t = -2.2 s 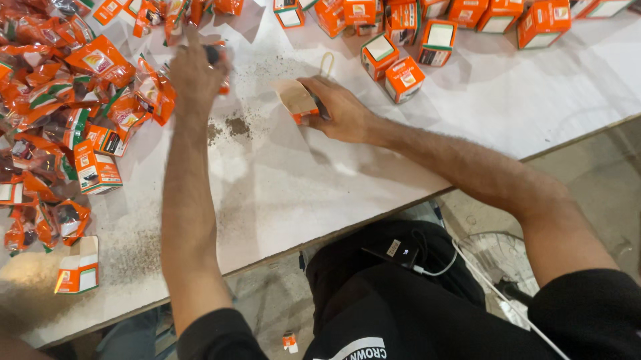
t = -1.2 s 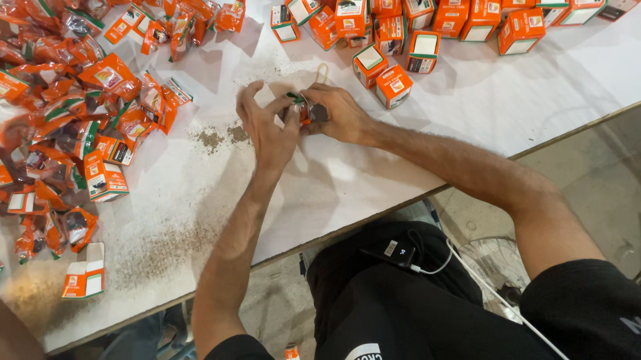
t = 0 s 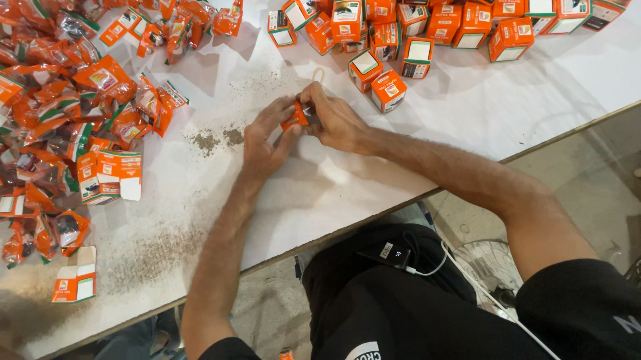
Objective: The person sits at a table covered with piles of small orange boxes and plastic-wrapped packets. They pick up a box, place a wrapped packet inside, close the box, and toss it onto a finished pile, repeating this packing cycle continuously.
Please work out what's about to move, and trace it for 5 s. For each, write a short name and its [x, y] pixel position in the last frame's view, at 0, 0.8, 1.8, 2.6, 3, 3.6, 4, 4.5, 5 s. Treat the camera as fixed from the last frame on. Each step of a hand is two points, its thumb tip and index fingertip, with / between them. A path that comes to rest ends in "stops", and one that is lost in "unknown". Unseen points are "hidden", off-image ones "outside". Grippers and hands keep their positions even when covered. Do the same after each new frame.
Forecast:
small orange box: [297, 116] [300, 62] [268, 69] stops
small orange box: [120, 172] [146, 172] [296, 115] [303, 130] [298, 120] [295, 123] [293, 123] [295, 124] [302, 119]
orange plastic packet: [170, 99] [170, 99] [222, 118] [296, 127] [288, 116] [290, 119] hidden hidden hidden
left hand: [293, 124]/[291, 106] [222, 154]/[173, 129] [230, 119]/[222, 107] [286, 128]/[287, 112] [287, 114]/[287, 106] [289, 124]/[280, 108] [288, 112]/[281, 113] [290, 113]/[288, 109] [300, 131]/[295, 115]
right hand: [300, 130]/[304, 99] [305, 97]/[296, 77] [302, 136]/[298, 107] [300, 150]/[305, 119] [306, 145]/[301, 111] [306, 140]/[295, 90] [311, 137]/[294, 109] [308, 138]/[297, 109] [308, 135]/[309, 104]

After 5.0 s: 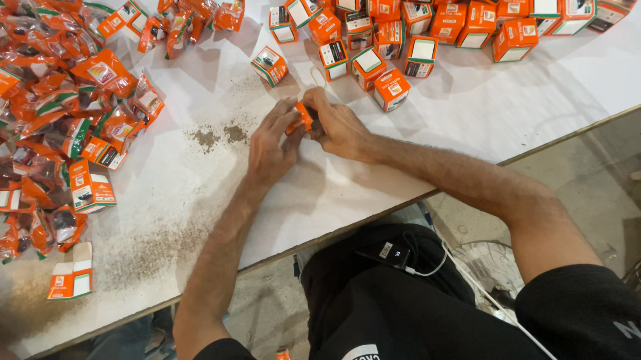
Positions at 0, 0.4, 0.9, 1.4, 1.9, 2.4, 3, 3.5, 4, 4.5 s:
small orange box: [302, 117] [304, 118] [294, 117] [311, 38] hidden hidden hidden hidden hidden hidden
small orange box: [122, 20] [122, 20] [122, 20] [120, 20] [118, 20] [192, 41] [286, 107] [319, 113] [306, 107] [299, 111]
orange plastic packet: [228, 14] [228, 14] [228, 14] [228, 14] [228, 14] [228, 14] [260, 45] [305, 112] [304, 105] [298, 109]
left hand: [300, 129]/[295, 113] [295, 131]/[294, 126] [292, 135]/[290, 125] [187, 103]/[171, 92] [133, 22]/outside [223, 65]/[207, 49] [245, 65]/[247, 38] [304, 115]/[295, 110] [305, 111]/[298, 94] [294, 107]/[286, 91]
right hand: [309, 134]/[309, 102] [304, 136]/[302, 99] [307, 136]/[299, 122] [317, 78]/[321, 52] [304, 159]/[279, 137] [295, 145]/[289, 93] [298, 136]/[292, 99] [316, 127]/[309, 99] [306, 130]/[304, 97] [304, 134]/[301, 94]

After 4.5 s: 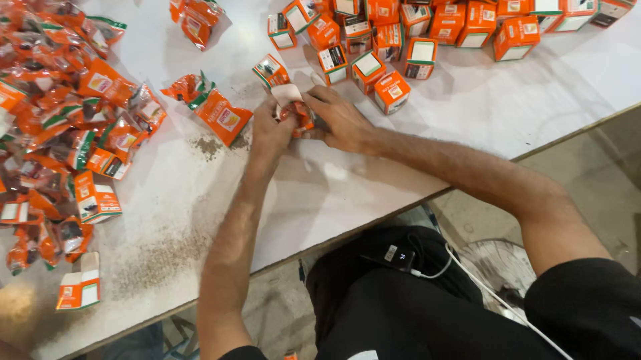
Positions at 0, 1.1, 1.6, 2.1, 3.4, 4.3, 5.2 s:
small orange box: [270, 72] [270, 72] [270, 72] [270, 72] [286, 2] hidden hidden
small orange box: [97, 197] [97, 197] [97, 197] [97, 197] [97, 197] [97, 197] [146, 100]
small orange box: [392, 92] [392, 92] [392, 92] [392, 92] [391, 66] [378, 57] [376, 54]
small orange box: [368, 72] [368, 72] [368, 72] [368, 72] [362, 54] [361, 30] hidden
small orange box: [333, 64] [333, 64] [333, 64] [333, 64] [334, 42] [333, 28] [330, 29]
small orange box: [420, 58] [420, 58] [420, 58] [420, 58] [419, 35] hidden hidden
left hand: [294, 112]/[287, 96] [291, 107]/[294, 102] [300, 125]/[299, 106] [301, 129]/[300, 122] [357, 81]/[288, 13] [312, 11]/outside [182, 128]/[150, 119]
right hand: [306, 138]/[302, 98] [310, 132]/[300, 109] [310, 129]/[312, 98] [306, 132]/[309, 98] [371, 100]/[373, 59] [378, 81]/[376, 43] [329, 123]/[313, 90]

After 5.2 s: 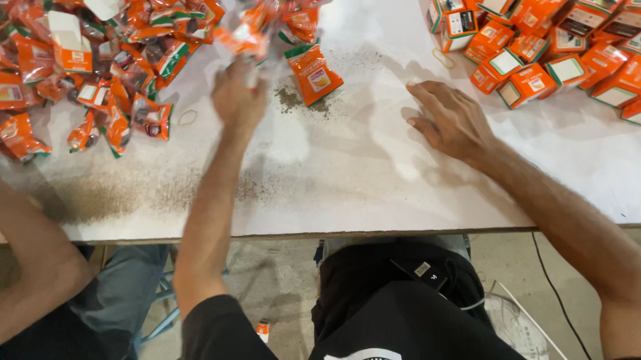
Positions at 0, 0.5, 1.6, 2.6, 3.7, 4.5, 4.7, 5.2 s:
small orange box: hidden hidden [228, 17] [228, 17] [228, 17] [380, 98] [405, 94] [400, 104]
small orange box: [243, 37] [279, 18] stops
orange plastic packet: [314, 74] [397, 44] [399, 98] [390, 98] hidden hidden hidden hidden
orange plastic packet: [299, 22] [299, 22] [299, 22] [299, 22] [299, 22] [299, 22] [318, 13] [370, 75]
left hand: [263, 76]/[238, 56] [388, 90]/[377, 55] [401, 117]/[404, 92] [390, 99]/[394, 98] [394, 120]/[396, 111] [337, 81]/[347, 75] [322, 46]/[329, 20] [353, 95]/[350, 73]
right hand: [411, 123]/[413, 85] [402, 114]/[401, 74] [392, 127]/[405, 94] [406, 124]/[404, 86] [401, 127]/[407, 104] [380, 121]/[396, 69] [388, 117]/[404, 71] [385, 129]/[394, 92]

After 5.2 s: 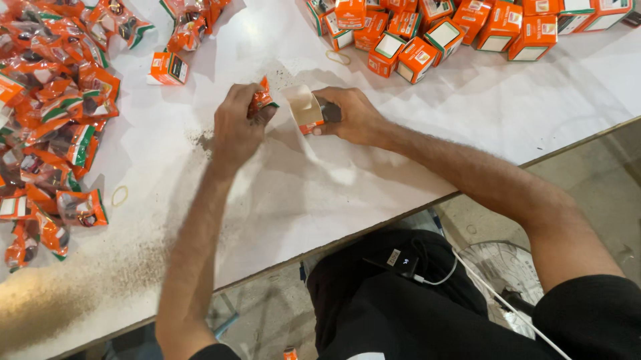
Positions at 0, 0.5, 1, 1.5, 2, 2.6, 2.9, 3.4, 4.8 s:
small orange box: [168, 68] [168, 68] [168, 68] [168, 68] [168, 68] [168, 68] [168, 68] [166, 66] [315, 114]
orange plastic packet: [261, 99] [304, 105] hidden hidden hidden hidden hidden hidden hidden
orange plastic packet: [186, 34] [186, 34] [186, 34] [186, 34] [186, 34] [186, 34] [186, 34] [186, 34] [302, 109]
left hand: [272, 113]/[262, 94] [308, 121]/[306, 109] [298, 100]/[290, 101] [297, 105]/[298, 97] [307, 120]/[303, 114] [305, 122]/[301, 118] [308, 129]/[304, 123] [188, 63]/[147, 57] [299, 122]/[293, 103]
right hand: [315, 134]/[310, 97] [312, 137]/[307, 98] [317, 130]/[306, 98] [315, 129]/[311, 106] [314, 130]/[311, 107] [318, 130]/[312, 111] [320, 132]/[312, 118] [303, 61]/[304, 19] [307, 136]/[304, 99]

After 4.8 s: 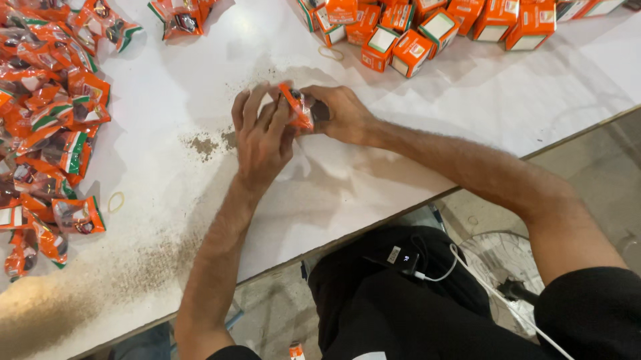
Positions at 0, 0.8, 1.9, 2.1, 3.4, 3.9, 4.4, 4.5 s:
small orange box: [309, 112] [297, 119] [301, 119] [292, 114] hidden hidden hidden hidden
small orange box: hidden hidden [245, 18] [245, 18] [305, 94] [310, 115] [306, 117] [303, 117]
orange plastic packet: hidden hidden hidden hidden [265, 68] [294, 113] stops
left hand: [294, 120]/[287, 102] [286, 104]/[280, 109] [295, 129]/[298, 118] [289, 131]/[290, 113] [267, 77]/[258, 59] [306, 130]/[285, 107] [284, 115]/[265, 100] [285, 113]/[264, 91]
right hand: [303, 134]/[298, 96] [310, 129]/[290, 95] [309, 129]/[303, 106] [311, 129]/[299, 114] [308, 119]/[309, 86] [302, 136]/[296, 102] [300, 138]/[296, 99] [300, 139]/[296, 97]

